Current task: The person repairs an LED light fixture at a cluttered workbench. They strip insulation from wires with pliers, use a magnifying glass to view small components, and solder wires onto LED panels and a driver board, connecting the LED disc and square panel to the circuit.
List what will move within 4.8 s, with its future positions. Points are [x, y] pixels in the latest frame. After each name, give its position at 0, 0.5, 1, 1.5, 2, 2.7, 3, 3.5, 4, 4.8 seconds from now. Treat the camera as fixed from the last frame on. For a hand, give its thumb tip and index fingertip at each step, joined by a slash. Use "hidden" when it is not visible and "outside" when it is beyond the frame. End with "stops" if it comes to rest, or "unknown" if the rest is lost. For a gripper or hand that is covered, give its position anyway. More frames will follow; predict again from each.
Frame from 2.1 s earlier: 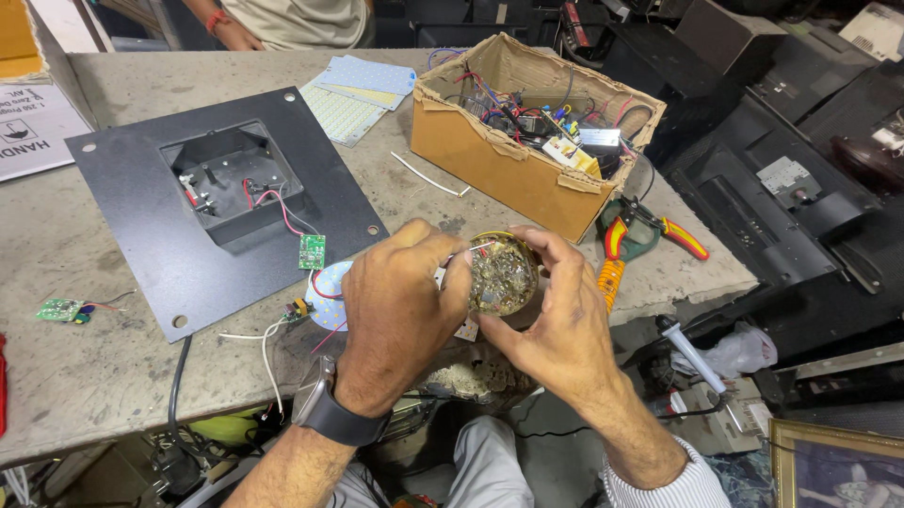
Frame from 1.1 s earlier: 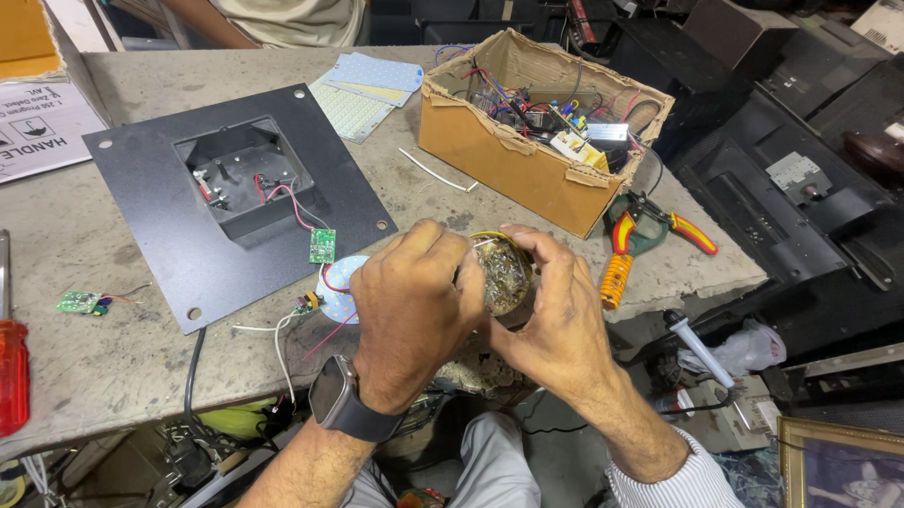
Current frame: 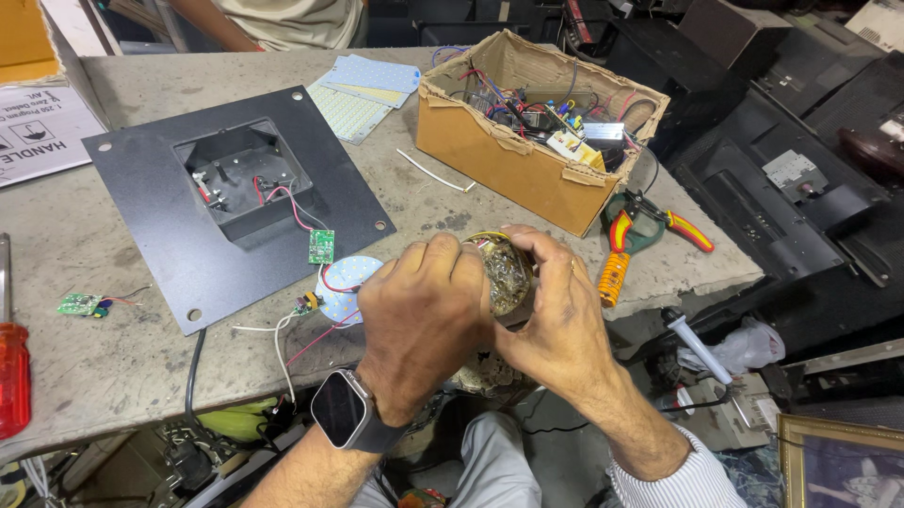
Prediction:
round yellow flux tin: [503, 274] [503, 276] [507, 277] [532, 239] stops
red wire: [319, 337] [323, 343] [333, 344] [447, 272] [266, 258] [440, 307] [442, 309] [435, 292] [427, 284] [429, 286]
white wire: [480, 244] [481, 249] [488, 247] [429, 286] [248, 246] [418, 302] [421, 301] [444, 308] hidden hidden
square white LED panel: [475, 307] [475, 307] [475, 307] [475, 307] [444, 291] [450, 298] stops
grey soldering iron: [696, 346] [696, 346] [696, 346] [696, 346] [696, 346] [696, 346] [696, 346] [798, 403] [795, 387] [584, 349]
left hand: [473, 283]/[467, 276] [472, 286]/[468, 273] [477, 286]/[473, 269] [465, 276]/[467, 260] [229, 291]/[243, 269] [424, 310]/[420, 308] [425, 313]/[425, 310] [432, 320]/[437, 312] [423, 320]/[424, 313] [426, 319]/[422, 314]
right hand: [488, 312]/[521, 233] [482, 314]/[518, 239] [492, 315]/[522, 243] [514, 267]/[562, 201] [455, 333]/[498, 265] [625, 396]/[625, 390] [751, 373]/[695, 366] [833, 407]/[810, 422] [851, 434]/[832, 429] [606, 354]/[628, 353]

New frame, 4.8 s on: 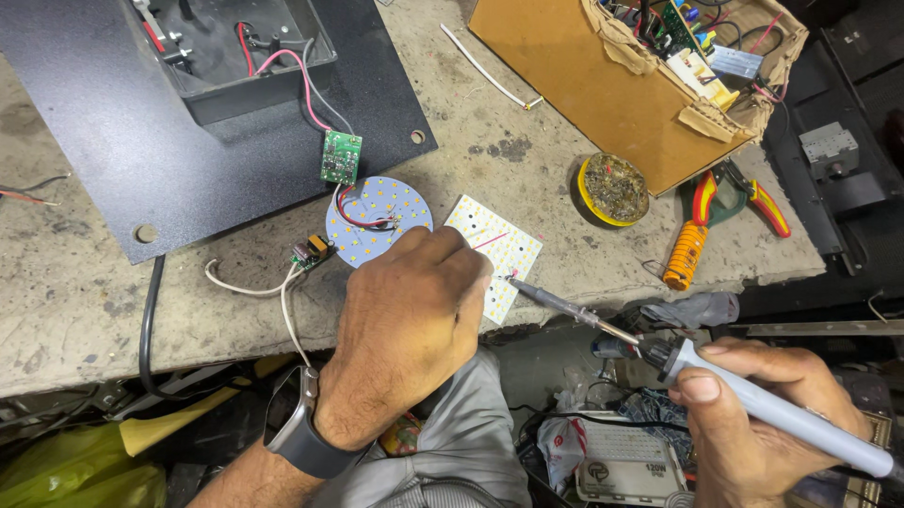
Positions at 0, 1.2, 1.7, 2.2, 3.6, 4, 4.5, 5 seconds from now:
red wire: [489, 241] [490, 242] [490, 244] [494, 243] [497, 285] [497, 286] [507, 287] [507, 285]
grey soldering iron: [699, 371] [678, 369] [798, 365] [599, 244] [601, 255] [596, 255] [598, 255] [655, 336]
left hand: [480, 285]/[474, 277] [476, 284]/[474, 281] [477, 286]/[474, 283] [480, 291]/[478, 278] [500, 314]/[499, 297] [494, 307]/[492, 292] stops
right hand: [701, 367]/[720, 365] [681, 361]/[704, 358] [835, 416]/[833, 363] [501, 330]/[596, 236] [481, 319]/[591, 264] [479, 319]/[584, 263] [480, 324]/[587, 265] [628, 369]/[664, 340]

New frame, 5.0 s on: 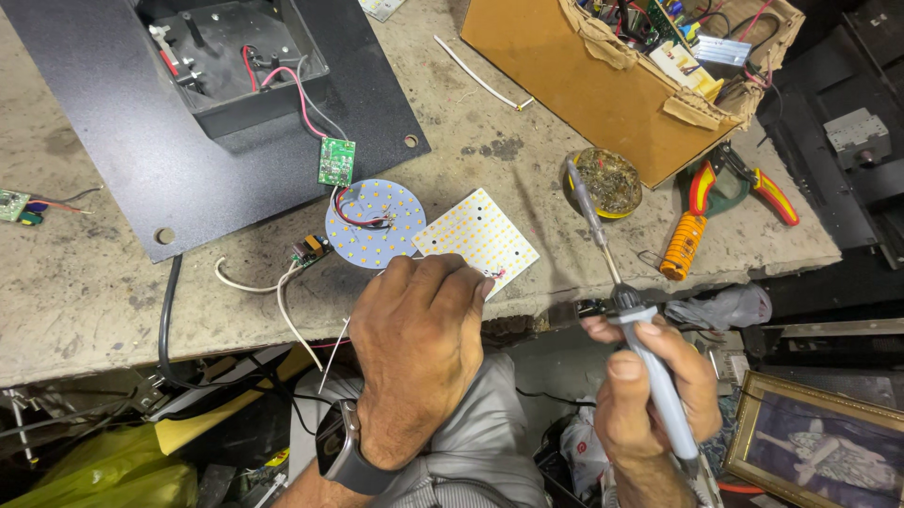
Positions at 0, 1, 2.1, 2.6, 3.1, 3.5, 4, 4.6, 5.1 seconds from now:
red wire: [493, 275] [490, 278] [490, 279] [490, 279] [492, 277] [476, 291] [445, 370] [443, 343] [453, 320]
white wire: [333, 353] [335, 353] [335, 353] [336, 354] [336, 352] [347, 316] [409, 272] stops
grey soldering iron: [634, 317] [643, 384] [637, 381] [642, 378] [731, 396] [610, 324] [559, 285] [879, 434] [821, 354]
left hand: [485, 291]/[473, 282] [478, 298]/[473, 282] [478, 297]/[474, 285] [478, 297]/[473, 285] [482, 300]/[475, 285] [469, 324]/[454, 258] [303, 441]/[272, 426] [426, 423]/[380, 354] [422, 390]/[363, 333]
right hand: [617, 355]/[652, 325] [667, 397]/[679, 391] [669, 395]/[680, 392] [687, 392]/[697, 390] [773, 426]/[772, 409] [500, 356]/[598, 306] [500, 279]/[580, 217] [888, 459]/[852, 433] [836, 353]/[791, 343]

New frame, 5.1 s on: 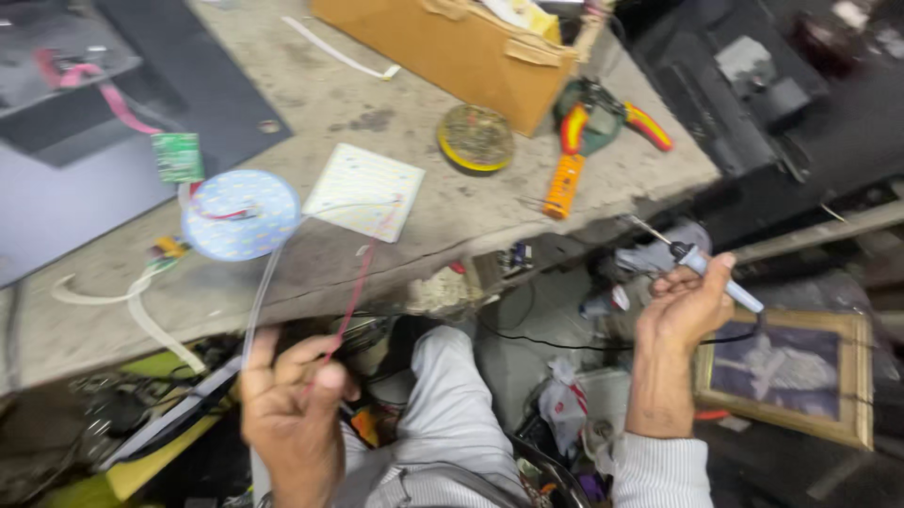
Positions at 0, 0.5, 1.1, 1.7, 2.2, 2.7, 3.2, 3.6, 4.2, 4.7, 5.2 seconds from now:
red wire: [353, 299] [364, 298] [383, 300] [449, 260] [447, 267] [446, 267] [448, 270] [457, 269] [445, 270] [369, 235] [342, 260]
grey soldering iron: [699, 262] [638, 257] stops
red and yellow wire stripper: [605, 116] [605, 116] [742, 114] [500, 336] [489, 332] [479, 328] [479, 327] [488, 330] [480, 327] [779, 286] [624, 313]
left hand: [334, 374]/[268, 331] [362, 382]/[257, 353] [404, 404]/[405, 353] [436, 276]/[439, 259] [439, 276]/[443, 264] [439, 276]/[440, 268] [441, 285]/[441, 278] [442, 283]/[446, 275] [440, 282]/[438, 272] [426, 269]/[428, 264] [393, 365]/[373, 311]
right hand: [731, 263]/[695, 262] [630, 160]/[665, 145] [702, 134]/[737, 73] [490, 376]/[497, 282] unknown

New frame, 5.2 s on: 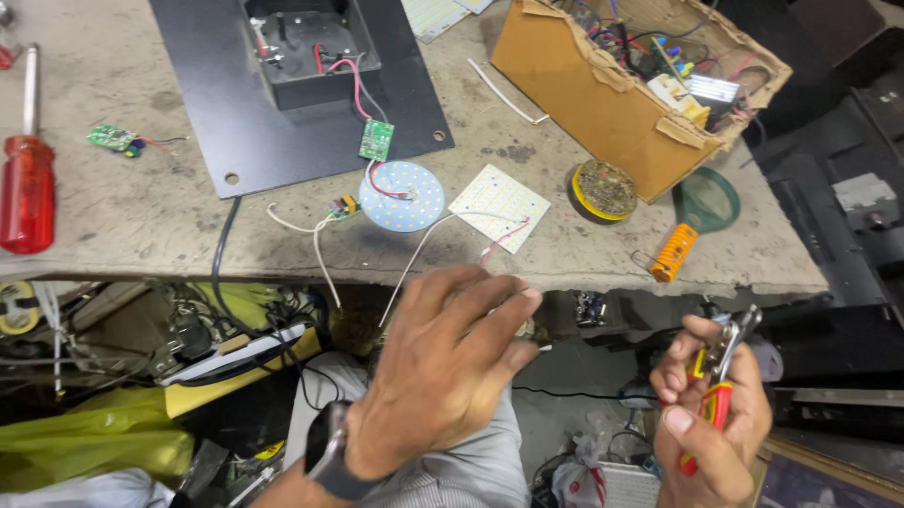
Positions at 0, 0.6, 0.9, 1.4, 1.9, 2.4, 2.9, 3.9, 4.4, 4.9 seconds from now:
round yellow flux tin: [603, 190] [603, 190] [603, 190] [603, 190] [603, 190] [603, 190] [603, 190] [603, 190] [604, 183] [567, 241]
red wire: [494, 248] [516, 230] [516, 230] [516, 230] [516, 230] [516, 230] [516, 230] [478, 283] [556, 240] [545, 225]
white wire: [427, 234] [431, 230] [562, 269] [565, 299] [567, 300] [568, 300] [471, 231] [452, 261] [475, 215] [473, 214]
red and yellow wire stripper: [715, 378] [679, 379] [613, 360] [589, 348] [591, 348] [580, 348] [724, 327] [687, 207] [724, 203] [724, 203]
left hand: [518, 343]/[522, 291] [403, 313]/[428, 290] [563, 282]/[570, 258] [565, 307]/[574, 293] [567, 305]/[574, 294] [566, 304]/[570, 294] [543, 275]/[545, 268] [462, 354]/[484, 337] [529, 256]/[523, 250] [526, 243]/[519, 240]
right hand: [685, 415]/[698, 334] [642, 422]/[659, 336] [575, 400]/[605, 309] [555, 398]/[575, 299] [559, 390]/[568, 311] [551, 387]/[571, 308] [672, 343]/[688, 288] [711, 179]/[755, 155] [566, 203]/[657, 155] [538, 278]/[630, 211]

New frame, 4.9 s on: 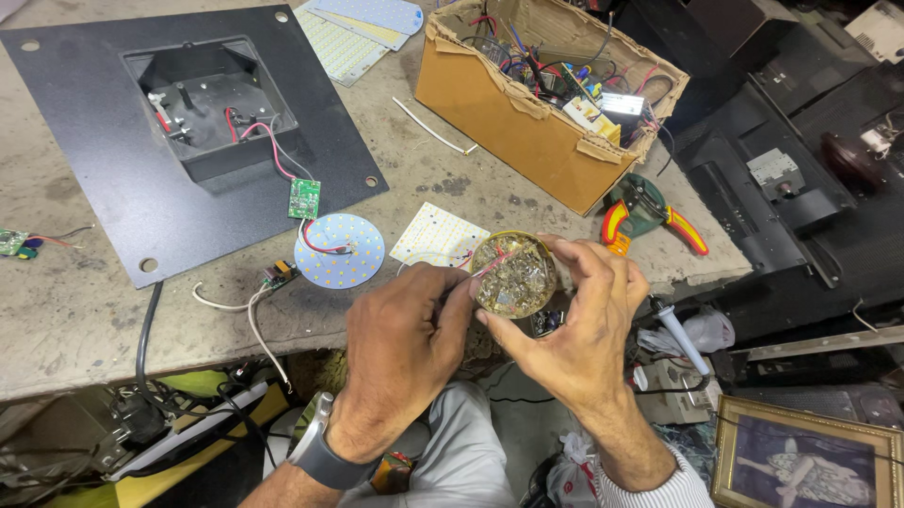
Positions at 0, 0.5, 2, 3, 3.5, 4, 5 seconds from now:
round yellow flux tin: [511, 274] [512, 288] [503, 296] [496, 297] [540, 213] stops
red wire: [484, 268] [487, 267] [505, 331] [509, 326] [436, 358] stops
white wire: [417, 257] [428, 257] [473, 271] [476, 270] [400, 298] [396, 328] [396, 328]
small driver board with white leads: [280, 274] [280, 274] [280, 274] [280, 274] [280, 274] [273, 279] [353, 307]
left hand: [470, 287]/[463, 283] [474, 283]/[466, 282] [473, 284]/[470, 291] [471, 279]/[453, 299] [437, 353]/[435, 333] [231, 332]/[207, 302] [316, 242]/[304, 246]
right hand: [490, 313]/[563, 240] [490, 327]/[557, 258] [487, 331]/[537, 280] [483, 330]/[530, 278] [518, 254]/[576, 214] [578, 317]/[607, 319] [574, 311]/[592, 310]

